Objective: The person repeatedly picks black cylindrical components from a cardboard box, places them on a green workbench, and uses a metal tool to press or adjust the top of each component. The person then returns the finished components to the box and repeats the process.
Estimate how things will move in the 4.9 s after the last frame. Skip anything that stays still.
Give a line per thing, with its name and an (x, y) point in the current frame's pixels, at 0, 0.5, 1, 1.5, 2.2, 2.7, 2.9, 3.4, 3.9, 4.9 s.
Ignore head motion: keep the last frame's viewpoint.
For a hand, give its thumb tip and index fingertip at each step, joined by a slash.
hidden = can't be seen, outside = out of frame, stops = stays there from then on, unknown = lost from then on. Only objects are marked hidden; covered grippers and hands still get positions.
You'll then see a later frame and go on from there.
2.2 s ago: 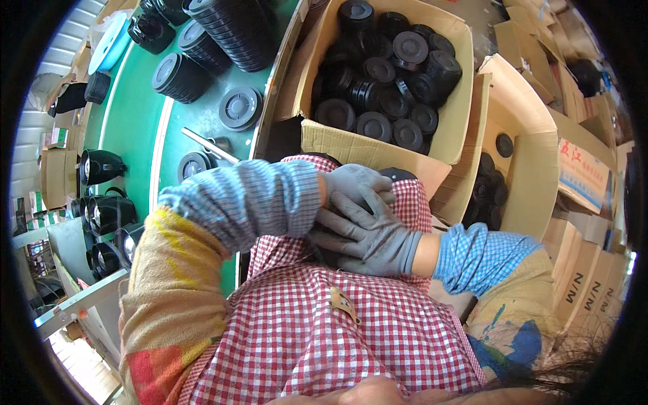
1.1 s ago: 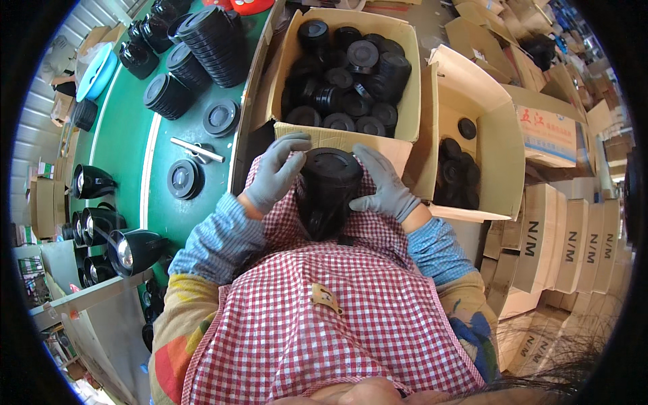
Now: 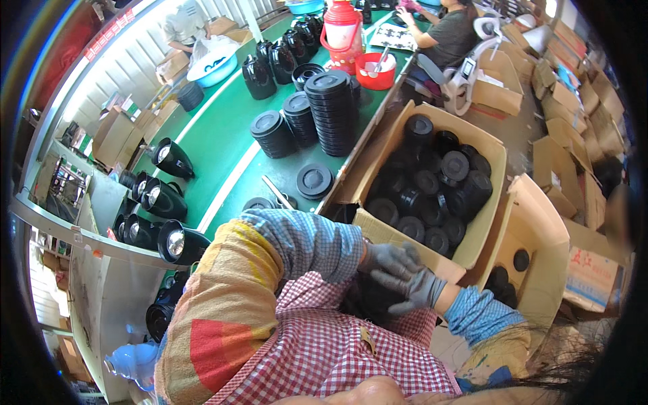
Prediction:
glossy black thermos jug: (372, 299) (372, 288) (377, 304) (239, 123) (243, 99) stops
glossy black thermos jug: (172, 159) (172, 159) (172, 159) (172, 159) (172, 159) (176, 148) (197, 121) (368, 295) (374, 300) (377, 300)
round black base cap: (390, 277) (385, 271) (398, 295) hidden hidden hidden hidden hidden hidden hidden
round black base cap: (315, 181) (315, 181) (315, 181) (315, 181) (315, 181) (315, 181) (315, 181) (315, 181) (315, 181) (401, 265)
left hand: (402, 276)/(410, 273) (398, 249)/(401, 247) (333, 282)/(332, 293) (222, 142)/(230, 134) (225, 114)/(215, 112) (181, 152)/(180, 137) (197, 144)/(198, 128) (341, 297)/(347, 291) (338, 247)/(344, 229) (372, 264)/(395, 245)
right hand: (391, 314)/(375, 275) (385, 286)/(383, 247) (405, 279)/(405, 261) (404, 229)/(406, 210) (436, 278)/(441, 269) (423, 275)/(427, 265) (423, 272)/(426, 258) (398, 289)/(406, 263) (383, 311)/(387, 283) (434, 274)/(408, 259)

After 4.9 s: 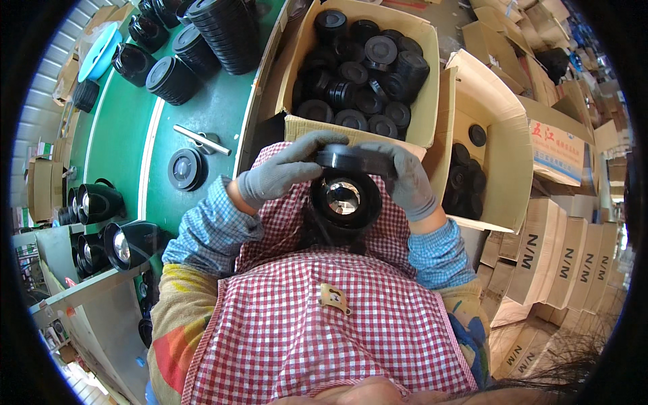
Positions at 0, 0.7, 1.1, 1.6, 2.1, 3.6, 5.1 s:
glossy black thermos jug: (342, 209) (339, 224) (342, 227) (344, 233) (350, 235) (343, 228) (338, 225)
round black base cap: (354, 160) (346, 202) (348, 205) (350, 203) (356, 202) (349, 194) (343, 193)
left hand: (320, 168)/(340, 139) (332, 184)/(348, 186) (331, 195)/(345, 191) (336, 206)/(346, 195) (343, 214)/(350, 199) (334, 181)/(349, 162) (346, 199)/(344, 141)
right hand: (399, 158)/(361, 150) (360, 198)/(365, 201) (364, 197)/(355, 197) (365, 193)/(349, 179) (368, 192)/(353, 172) (394, 175)/(372, 155) (362, 203)/(358, 166)

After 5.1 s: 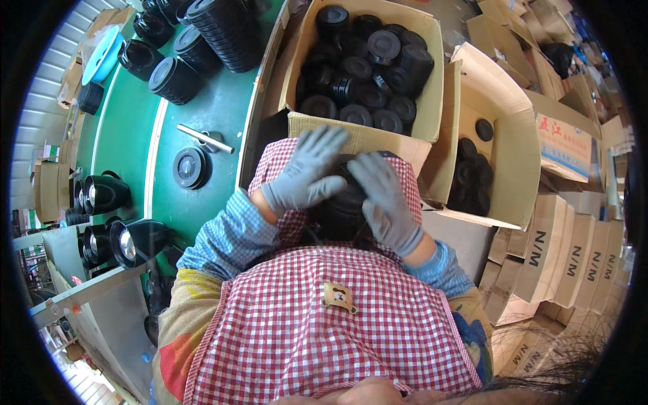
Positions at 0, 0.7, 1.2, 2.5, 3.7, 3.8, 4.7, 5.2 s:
glossy black thermos jug: (339, 220) (348, 225) (338, 220) (366, 181) (314, 222) (312, 224) (342, 215) (220, 144)
left hand: (347, 194)/(346, 135) (344, 197)/(347, 139) (345, 197)/(347, 145) (389, 163)/(382, 158) (381, 183)/(380, 174) (382, 185)/(375, 177) (308, 159)/(319, 160) (184, 178)/(198, 170)
right hand: (364, 197)/(359, 160) (365, 197)/(359, 162) (357, 212)/(352, 172) (306, 239)/(282, 196) (331, 237)/(300, 209) (320, 239)/(292, 209) (349, 185)/(335, 170) (314, 145)/(298, 103)

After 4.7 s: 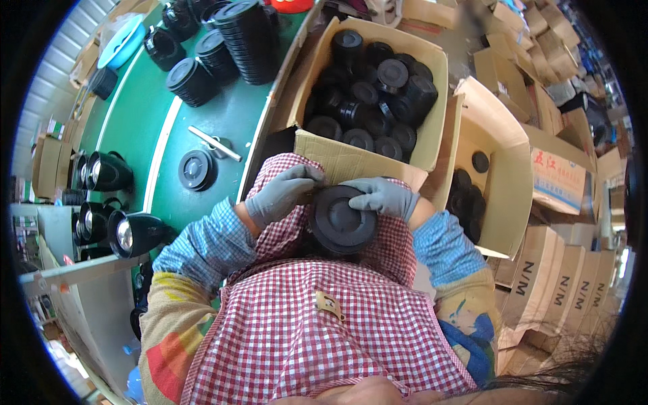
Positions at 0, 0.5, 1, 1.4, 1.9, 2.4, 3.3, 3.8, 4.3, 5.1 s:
glossy black thermos jug: (339, 233) (237, 152) (150, 77) (146, 73) stops
glossy black thermos jug: (107, 172) (107, 172) (107, 172) (107, 172) (107, 160) (320, 193) (337, 222) (333, 219) (341, 215) (337, 243)
round black base cap: (236, 11) (236, 11) (236, 11) (236, 11) (236, 11) (236, 11) (236, 11) (239, 12) (305, 77) (346, 220)
left hand: (313, 178)/(323, 180) (194, 180)/(208, 175) (153, 80)/(149, 84) (133, 105)/(125, 106) (113, 174)/(107, 155) (278, 195)/(282, 190) (260, 108)/(263, 94) (244, 26)/(234, 9) (258, 90)/(267, 67) (337, 199)/(348, 201)
right hand: (349, 205)/(336, 191) (323, 165)/(313, 125) (386, 185)/(387, 173) (389, 183)/(388, 170) (379, 186)/(378, 170) (365, 183)/(368, 142) (344, 233)/(336, 204) (344, 238)/(336, 202) (412, 139)/(398, 119) (359, 211)/(374, 217)

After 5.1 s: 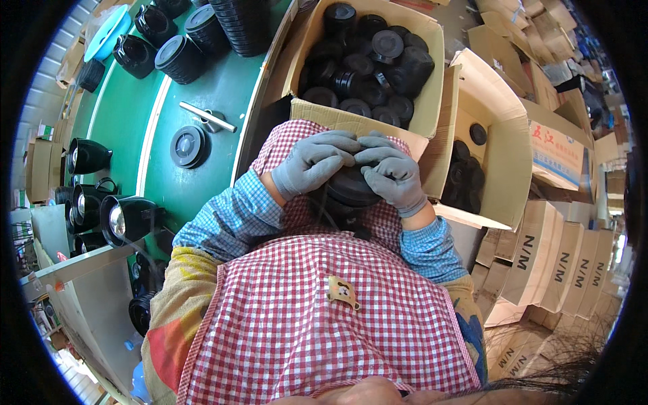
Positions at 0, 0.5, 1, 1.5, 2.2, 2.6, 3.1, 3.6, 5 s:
glossy black thermos jug: (342, 208) (346, 206) (342, 205) (340, 204) (343, 200) (345, 203) (318, 211) (373, 168) (346, 199)
left hand: (340, 161)/(352, 164) (341, 168)/(350, 164) (330, 155)/(345, 151) (331, 156)/(344, 145) (365, 149)/(367, 137) (367, 143)/(372, 140) (373, 151)/(373, 140) (391, 153)/(394, 142) (371, 152)/(371, 150)
right hand: (363, 174)/(379, 180) (362, 171)/(369, 172) (368, 172)/(359, 148) (358, 171)/(354, 142) (366, 200)/(347, 153) (364, 196)/(344, 162) (325, 230)/(296, 190) (307, 214)/(282, 182) (358, 206)/(336, 170)

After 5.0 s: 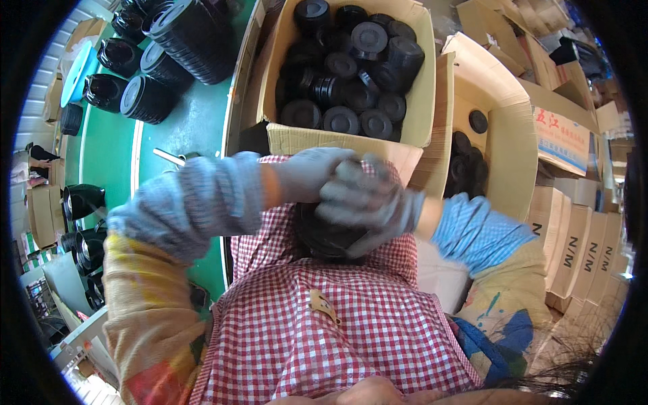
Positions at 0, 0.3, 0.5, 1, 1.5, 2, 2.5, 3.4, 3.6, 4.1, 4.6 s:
glossy black thermos jug: (330, 243) (315, 253) (329, 248) (321, 251) (314, 263) (318, 252) (331, 234) (167, 196) (85, 153) (97, 121) (94, 123)
round black base cap: (334, 222) (333, 218) (332, 215) (327, 216) (327, 226) (327, 237) (343, 214) hidden hidden hidden hidden
left hand: (355, 184)/(356, 179) (352, 194)/(350, 184) (342, 169)/(345, 159) (333, 187)/(346, 187) (366, 212)/(364, 208) (354, 214)/(365, 202) (309, 153)/(312, 158) (149, 237)/(150, 213) (92, 173)/(90, 167) (104, 122)/(101, 128) (86, 195)/(78, 186)
right hand: (343, 249)/(314, 219) (325, 262)/(293, 240) (347, 249)/(324, 195) (335, 247)/(338, 204) (336, 279)/(295, 256) (348, 262)/(310, 229) (354, 191)/(360, 146) (286, 232)/(274, 160) (313, 173)/(309, 137) (392, 175)/(391, 154) (376, 180)/(375, 159)

